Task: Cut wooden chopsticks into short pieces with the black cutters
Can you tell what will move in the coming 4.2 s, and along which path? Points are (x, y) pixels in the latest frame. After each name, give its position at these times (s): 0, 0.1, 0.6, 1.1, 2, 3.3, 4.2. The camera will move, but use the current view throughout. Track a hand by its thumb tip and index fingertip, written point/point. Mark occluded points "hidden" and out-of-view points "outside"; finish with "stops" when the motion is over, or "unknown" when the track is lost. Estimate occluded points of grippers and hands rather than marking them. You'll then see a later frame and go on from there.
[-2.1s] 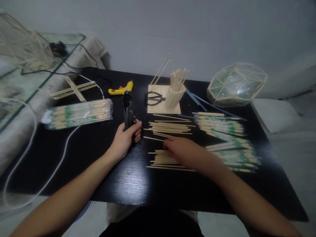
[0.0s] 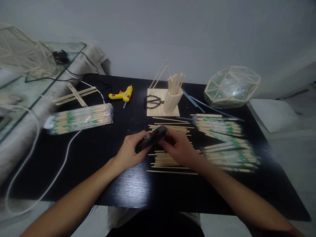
black cutters: (151, 139) (153, 139) (150, 132) (152, 134) stops
wooden chopstick: (158, 133) (159, 133) (164, 130) hidden hidden (165, 134) (165, 133)
left hand: (150, 143)/(151, 142) (148, 144)/(151, 139) (148, 138)/(148, 132) (148, 140)/(150, 134) (144, 142)/(142, 144) (145, 141)/(150, 137) (146, 141)/(148, 140)
right hand: (157, 139)/(153, 138) (160, 137)/(157, 135) (162, 133)/(160, 130) (162, 133)/(160, 137) (163, 133)/(161, 137) (162, 134)/(169, 149) (160, 134)/(166, 141)

